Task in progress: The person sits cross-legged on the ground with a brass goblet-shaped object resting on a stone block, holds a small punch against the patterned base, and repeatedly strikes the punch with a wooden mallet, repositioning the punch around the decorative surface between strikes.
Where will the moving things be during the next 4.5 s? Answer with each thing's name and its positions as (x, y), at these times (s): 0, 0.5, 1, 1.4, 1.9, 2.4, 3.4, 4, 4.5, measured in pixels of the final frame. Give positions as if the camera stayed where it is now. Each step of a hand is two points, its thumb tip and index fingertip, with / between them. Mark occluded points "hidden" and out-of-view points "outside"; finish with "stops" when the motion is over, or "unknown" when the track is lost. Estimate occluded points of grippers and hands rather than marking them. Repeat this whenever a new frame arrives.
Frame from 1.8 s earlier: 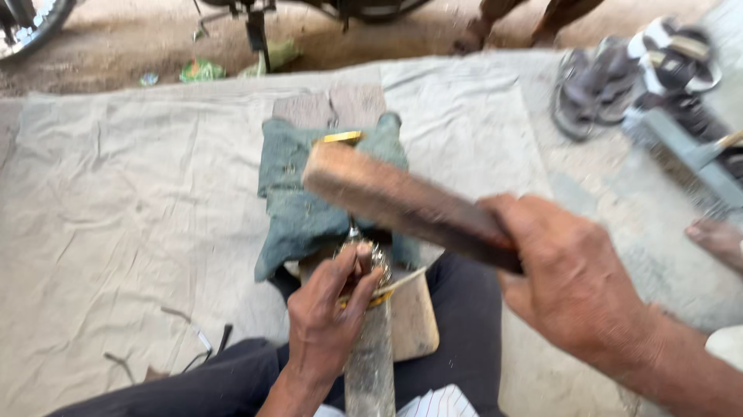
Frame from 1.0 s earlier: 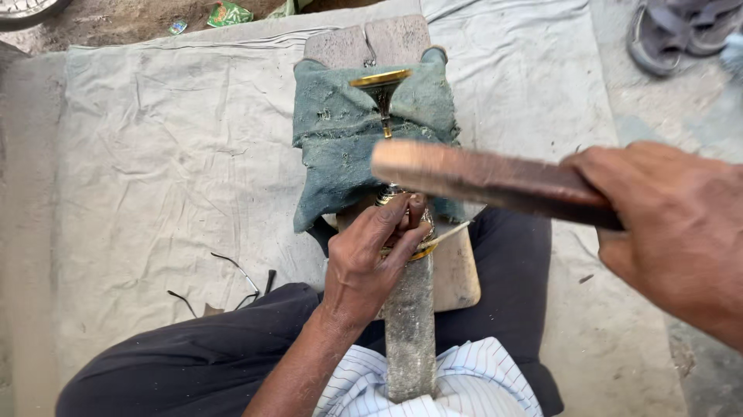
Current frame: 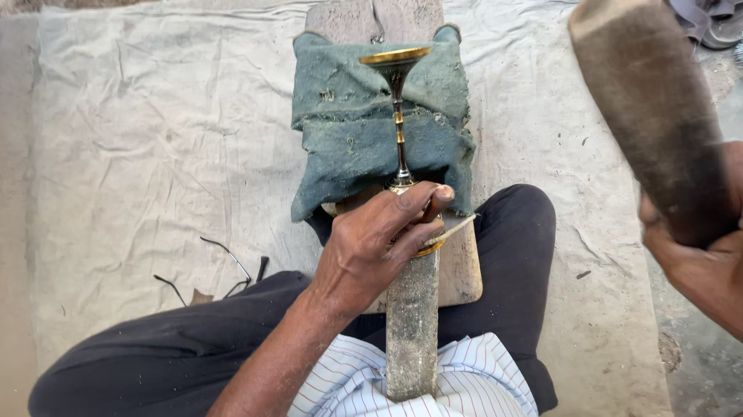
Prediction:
dark wooden mallet stick: (656, 127) (607, 206) (705, 126) (562, 191) outside (638, 150) (632, 205) (723, 137) outside
small brown metal punch: (435, 205) (443, 206) (396, 209) (404, 215) (392, 195) (438, 217) (421, 202) (431, 201) (442, 201)
left hand: (437, 226)/(437, 181) (440, 231)/(446, 181) (420, 223)/(399, 189) (424, 227)/(406, 197) (412, 218)/(397, 182) (437, 245)/(443, 199) (437, 225)/(428, 186) (435, 227)/(429, 187) (492, 415)/(510, 377)
right hand: (643, 214)/(642, 168) (656, 228)/(650, 199) (660, 218)/(664, 196) (629, 191)/(617, 148) (707, 32)/outside (581, 253)/(587, 223) (641, 250)/(656, 211) (636, 217)/(651, 180) outside

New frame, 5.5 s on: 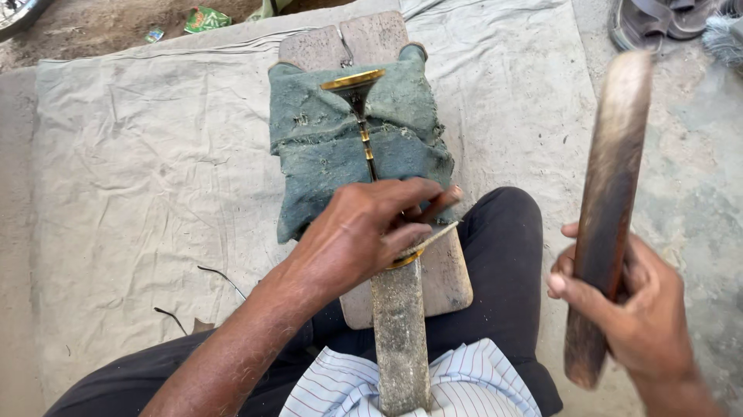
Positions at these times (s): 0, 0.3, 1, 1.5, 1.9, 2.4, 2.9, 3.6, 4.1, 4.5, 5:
dark wooden mallet stick: (605, 220) (580, 262) (578, 249) (561, 247) (612, 230) (648, 250) (567, 239) (651, 271) (583, 257) (550, 284) (576, 242)
small brown metal punch: (435, 207) (453, 214) (457, 218) (457, 212) (455, 211) (455, 211) (452, 211) (447, 211) (451, 220) (448, 222) (415, 192)
left hand: (432, 240)/(445, 197) (441, 236)/(459, 206) (452, 233)/(462, 210) (441, 233)/(464, 201) (439, 230)/(468, 194) (442, 229)/(472, 186) (440, 231)/(468, 191) (438, 232)/(463, 190) (433, 238)/(460, 202) (442, 239)/(483, 201) (413, 222)/(417, 181)
right hand: (563, 285)/(577, 246) (534, 312)/(550, 290) (559, 297)/(572, 268) (569, 286)/(582, 260) (568, 280)/(581, 253) (577, 278)/(598, 244) (577, 285)/(581, 251) (570, 277)/(593, 267) (556, 303)/(577, 281) (528, 326)/(541, 310) (553, 288)/(565, 252)

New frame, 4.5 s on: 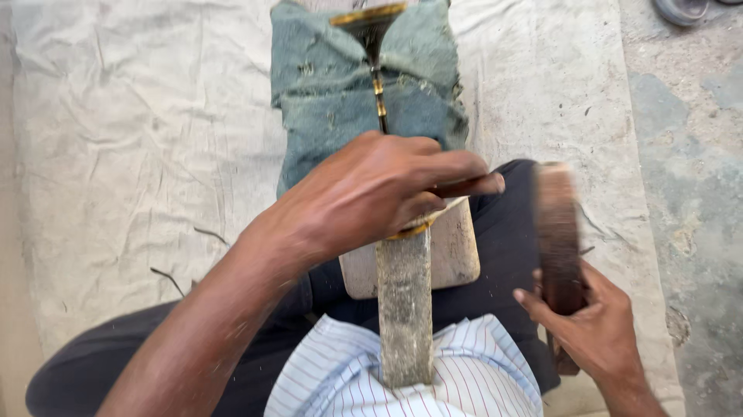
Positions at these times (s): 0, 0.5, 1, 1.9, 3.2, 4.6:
dark wooden mallet stick: (560, 261) (594, 218) (641, 124) (546, 155) (557, 180) (663, 211)
small brown metal punch: (467, 188) (431, 154) (435, 159) (439, 154) (453, 165) (452, 146)
left hand: (459, 207)/(509, 165) (426, 188)/(434, 142) (432, 185)/(438, 135) (434, 186)/(445, 129) (444, 196)/(464, 139) (442, 176)/(467, 119)
right hand: (533, 301)/(547, 287) (564, 265)/(580, 228) (592, 214)/(604, 176) (594, 204)/(590, 174) (582, 223)/(591, 198) (599, 216)/(625, 195)

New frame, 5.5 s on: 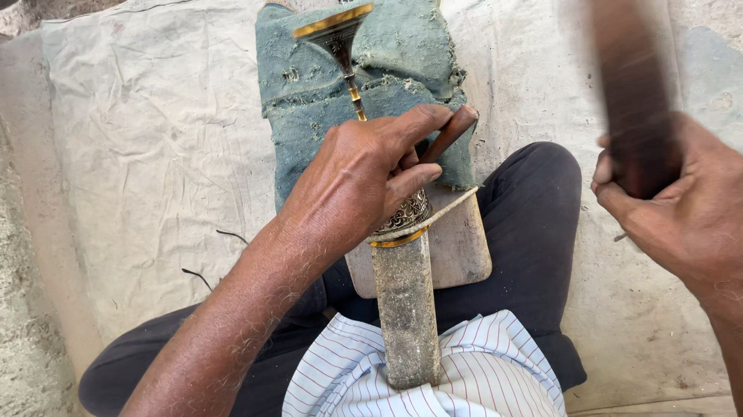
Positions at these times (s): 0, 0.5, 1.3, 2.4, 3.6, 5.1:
dark wooden mallet stick: (636, 98) (660, 115) (619, 129) (668, 163) (596, 125) (485, 269)
small brown metal punch: (445, 138) (450, 142) (459, 149) (465, 150) (447, 131) (348, 228)
left hand: (433, 176)/(448, 112) (437, 179)/(457, 117) (446, 186)/(475, 126) (447, 180)/(482, 120) (438, 162)/(450, 110) (372, 248)/(350, 204)
right hand: (604, 190)/(612, 165) (591, 195)/(596, 166) (588, 208)/(597, 181) (591, 217)/(603, 192) (596, 189)/(595, 163) (502, 280)/(500, 262)

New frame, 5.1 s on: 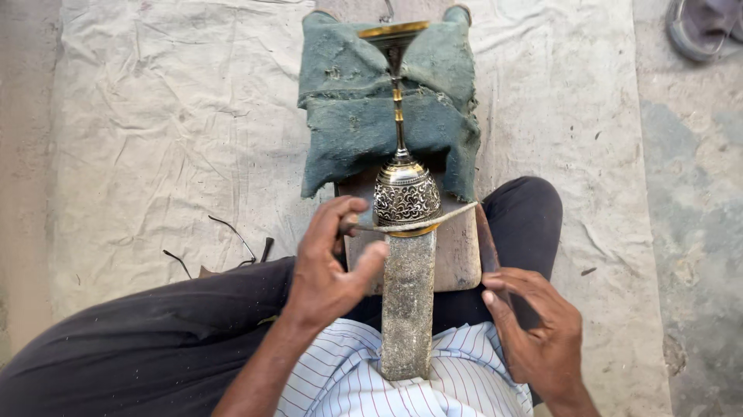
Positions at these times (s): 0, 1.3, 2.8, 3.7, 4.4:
dark wooden mallet stick: (496, 264) (507, 278) (536, 271) stops
small brown metal punch: (358, 226) (372, 223) hidden (366, 202) (365, 197)
engraved brass goblet: (402, 145) (414, 143) (417, 134) stops
left hand: (377, 247)/(362, 203) (387, 237)/(393, 214) (434, 237)/(423, 220) (372, 204)/(366, 187) (372, 212)/(364, 181)
right hand: (491, 293)/(491, 276) (476, 233)/(474, 193) (519, 266)/(480, 243) (537, 242)/(535, 218) (498, 257)/(503, 225)

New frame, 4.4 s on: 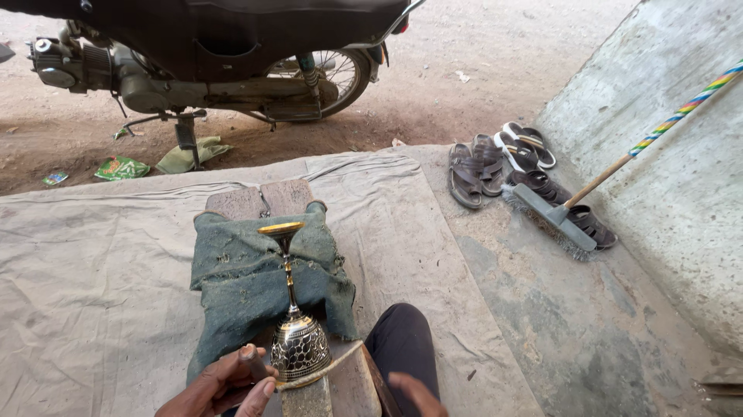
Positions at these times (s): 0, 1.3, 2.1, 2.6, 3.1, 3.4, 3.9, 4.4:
dark wooden mallet stick: (381, 388) (407, 367) (385, 328) (362, 307) (364, 292) (365, 304) (384, 273) (382, 282)
small brown metal punch: (255, 365) (261, 330) (286, 316) (306, 301) (323, 310) (331, 316) stops
left hand: (264, 378)/(253, 348) (271, 345)/(263, 317) (297, 339)/(289, 302) (312, 332)/(307, 287) (319, 341)/(327, 296) (324, 344)/(332, 300) (324, 341)/(329, 297) (326, 340)/(333, 294)
right hand: (391, 391)/(387, 358) (399, 392)/(403, 352) (432, 402)/(439, 361) (439, 358)/(445, 330) (445, 322)/(433, 294) (464, 332)/(458, 310) (471, 315)/(458, 295) (457, 315)/(451, 291)

